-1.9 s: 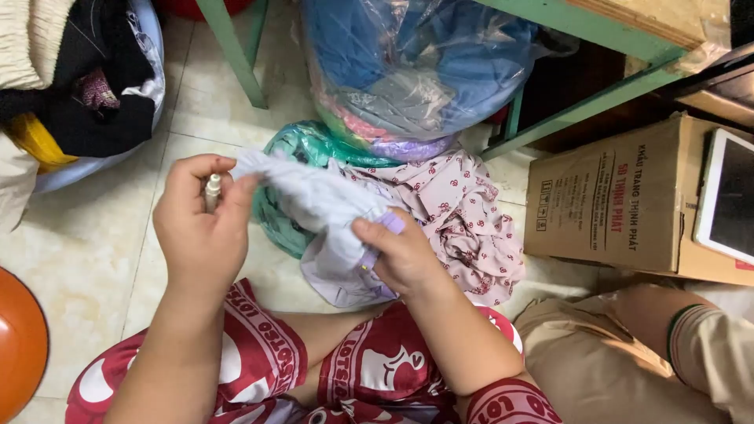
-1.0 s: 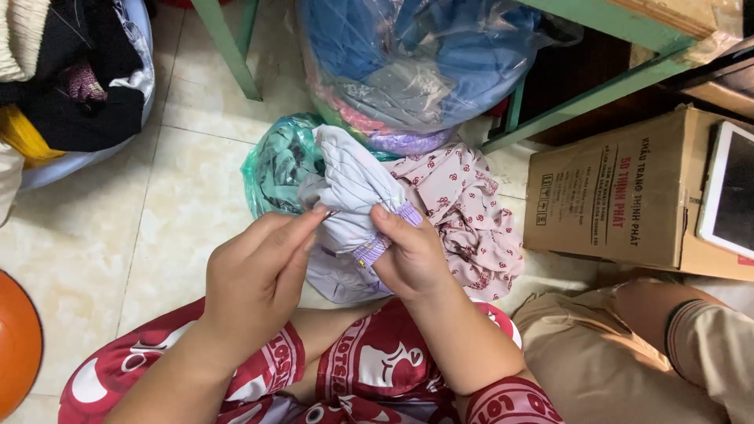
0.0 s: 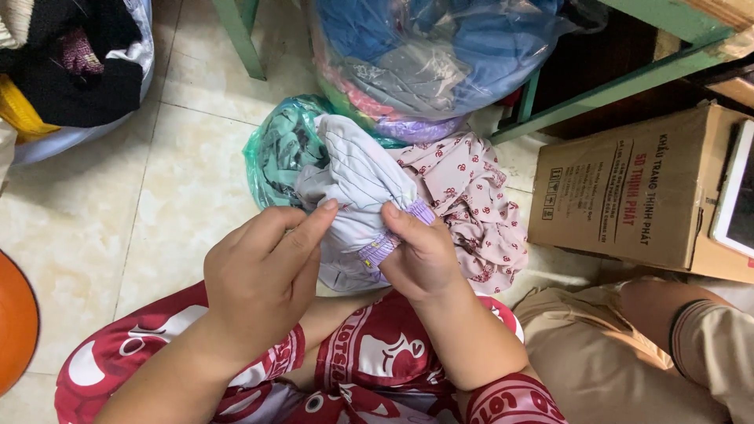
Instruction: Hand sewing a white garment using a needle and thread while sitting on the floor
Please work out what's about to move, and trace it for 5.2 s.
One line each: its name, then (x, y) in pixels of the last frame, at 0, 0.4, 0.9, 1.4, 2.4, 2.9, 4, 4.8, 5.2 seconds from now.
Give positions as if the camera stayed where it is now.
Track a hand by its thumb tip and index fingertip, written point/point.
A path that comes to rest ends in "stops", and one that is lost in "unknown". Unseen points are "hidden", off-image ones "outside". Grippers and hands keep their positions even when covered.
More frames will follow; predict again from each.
white garment with purple striped trim: (359, 200) (361, 199) (358, 200) (358, 199) (356, 198) (355, 200) (337, 214) (355, 202) (355, 202)
small cream-handled needle tool: hidden hidden hidden hidden (337, 201) (336, 204) (283, 214) (323, 210) (343, 209)
left hand: (314, 238)/(334, 204) (304, 242)/(316, 214) (310, 240)/(330, 204) (310, 238)/(332, 203) (309, 231)/(329, 199) (308, 235)/(327, 203) (327, 217)/(314, 229) (315, 247)/(336, 210) (312, 241)/(334, 207)
right hand: (386, 214)/(363, 169) (384, 210)/(360, 173) (384, 216)/(362, 173) (382, 214)/(360, 171) (379, 212)/(356, 176) (380, 210)/(355, 176) (346, 259)/(341, 223) (380, 220)/(359, 190) (379, 220)/(358, 187)

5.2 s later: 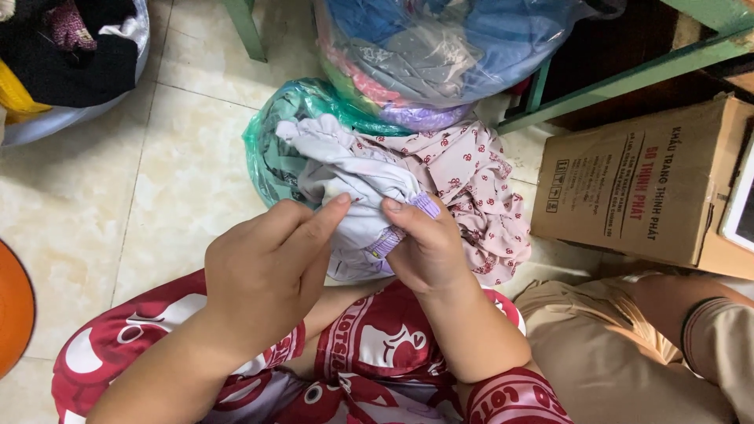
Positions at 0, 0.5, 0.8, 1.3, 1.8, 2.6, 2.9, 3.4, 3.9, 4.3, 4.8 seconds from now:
white garment with purple striped trim: (364, 193) (366, 192) (365, 192) (363, 193) (368, 192) (364, 192) (366, 192) (365, 193) (361, 195) (353, 201) (349, 205)
small cream-handled needle tool: (353, 200) (355, 199) (355, 198) hidden hidden (350, 203) (356, 199) (321, 198) (289, 196) (265, 195) (249, 190)
left hand: (321, 234)/(345, 198) (323, 236)/(347, 201) (324, 233)/(349, 197) (334, 257)/(349, 233) (328, 236)/(351, 203) (322, 234)/(342, 205) (324, 233)/(349, 203) (327, 234)/(350, 206) (336, 241)/(348, 218) (302, 214)/(297, 157) (284, 193)/(290, 204)
right hand: (389, 212)/(367, 178) (388, 210)/(368, 176) (387, 211)/(367, 181) (384, 210)/(368, 181) (391, 208)/(372, 167) (393, 205)/(368, 174) (393, 207)/(370, 174) (389, 209)/(366, 176) (383, 218)/(360, 181) (374, 221)/(349, 185) (395, 203)/(393, 188)

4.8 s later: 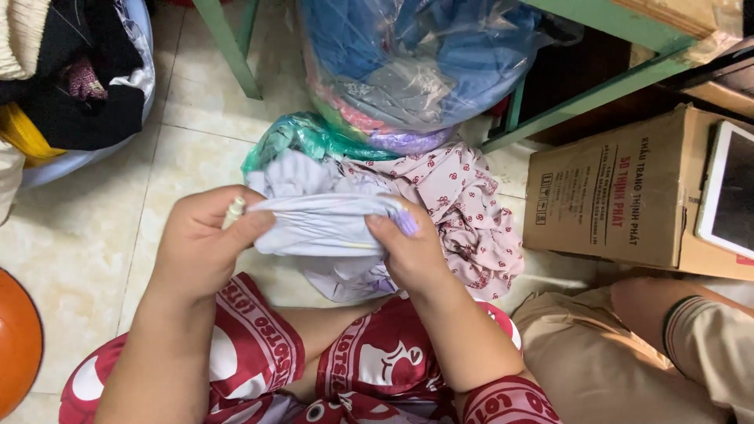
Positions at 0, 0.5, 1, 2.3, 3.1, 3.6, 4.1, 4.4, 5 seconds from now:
white garment with purple striped trim: (326, 224) (326, 219) (344, 214) stops
small cream-handled needle tool: (233, 213) (220, 193) (322, 228) hidden (326, 228) stops
left hand: (265, 215)/(272, 225) (246, 179)/(259, 185) (306, 255)/(314, 223) stops
right hand: (370, 220)/(368, 206) (352, 223)/(344, 220) (373, 225)/(355, 195) (358, 237)/(351, 200) (367, 223)/(352, 196) (368, 221)/(354, 194) (367, 217)/(351, 189) (367, 219)/(354, 194) (369, 217)/(356, 193)

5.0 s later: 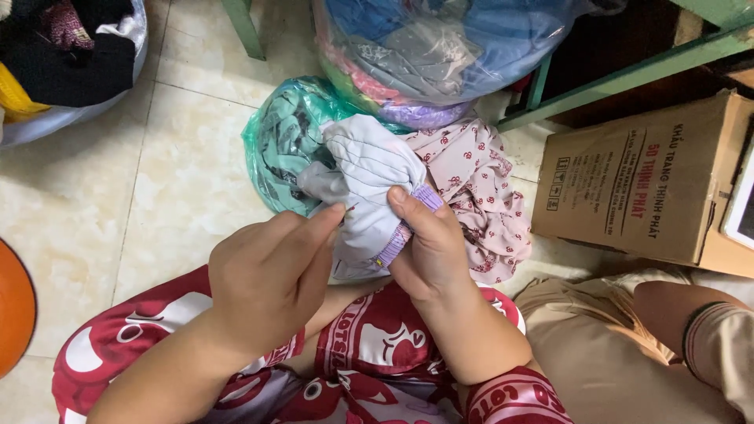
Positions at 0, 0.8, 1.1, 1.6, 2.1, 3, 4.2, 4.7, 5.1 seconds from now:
white garment with purple striped trim: (368, 191) (368, 189) (369, 189) (370, 189) (353, 199) (333, 202) (361, 194) stops
small cream-handled needle tool: (348, 210) (347, 205) (347, 203) (346, 200) (309, 200) (241, 199) (342, 204) stops
left hand: (326, 234)/(337, 207) (324, 241)/(338, 214) (325, 227)/(336, 204) (321, 229)/(334, 199) (275, 257)/(278, 241) (288, 190)/(288, 180) (315, 231)/(331, 203) stops
right hand: (395, 198)/(379, 170) (394, 196)/(374, 162) (394, 197)/(380, 159) (394, 201)/(385, 160) (380, 203)/(369, 162) (351, 234)/(351, 210) (390, 210)/(360, 171) (385, 212)/(357, 175) (391, 206)/(359, 171)

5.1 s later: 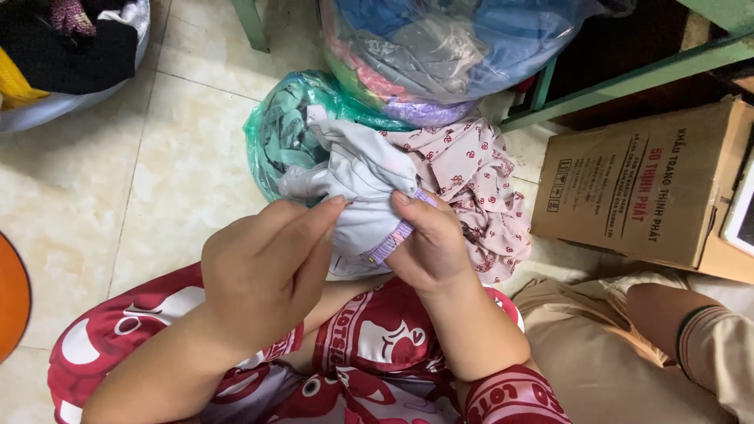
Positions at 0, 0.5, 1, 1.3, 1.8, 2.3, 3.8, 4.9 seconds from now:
white garment with purple striped trim: (365, 190) (365, 191) (360, 191) (345, 196) (353, 208) (339, 195) (370, 181) (371, 179)
small cream-handled needle tool: (350, 201) (345, 197) (344, 217) (317, 207) (275, 192) (263, 198) (358, 203) (355, 202)
left hand: (322, 231)/(340, 203) (321, 224)/(336, 195) (324, 235)/(331, 215) (309, 267)/(319, 250) (324, 221)/(282, 210) (317, 178)/(281, 199) (341, 223)/(347, 202) (337, 220)/(344, 199)
right hand: (396, 202)/(365, 167) (395, 203)/(364, 165) (392, 210)/(359, 173) (372, 219)/(352, 196) (389, 211)/(369, 184) (353, 222)/(346, 206) (399, 194)/(361, 172) (398, 190)/(364, 167)

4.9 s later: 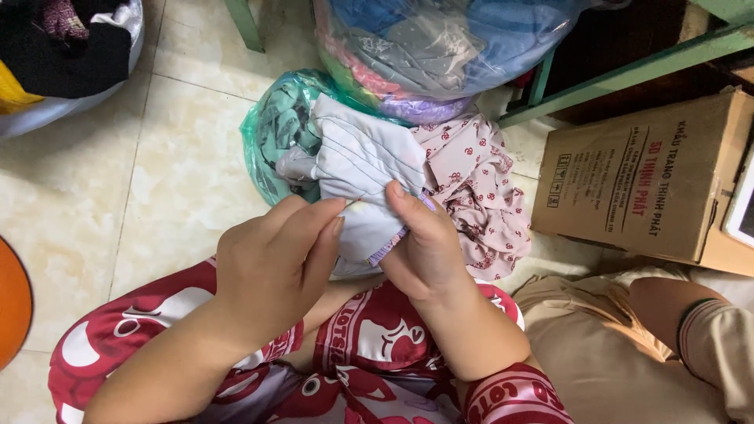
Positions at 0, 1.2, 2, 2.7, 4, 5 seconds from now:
white garment with purple striped trim: (365, 180) (353, 190) (344, 208) (371, 192) stops
small cream-handled needle tool: (350, 203) hidden (276, 201) (360, 213) hidden (351, 206)
left hand: (333, 221)/(338, 200) (308, 212)/(312, 190) (310, 212)/(317, 210) (336, 247)/(349, 209) (319, 252)/(325, 220) (329, 235)/(341, 202)
right hand: (393, 190)/(359, 168) (374, 210)/(365, 183) (357, 229)/(345, 207) (385, 215)/(366, 170) (386, 204)/(356, 181) (382, 208)/(362, 168)

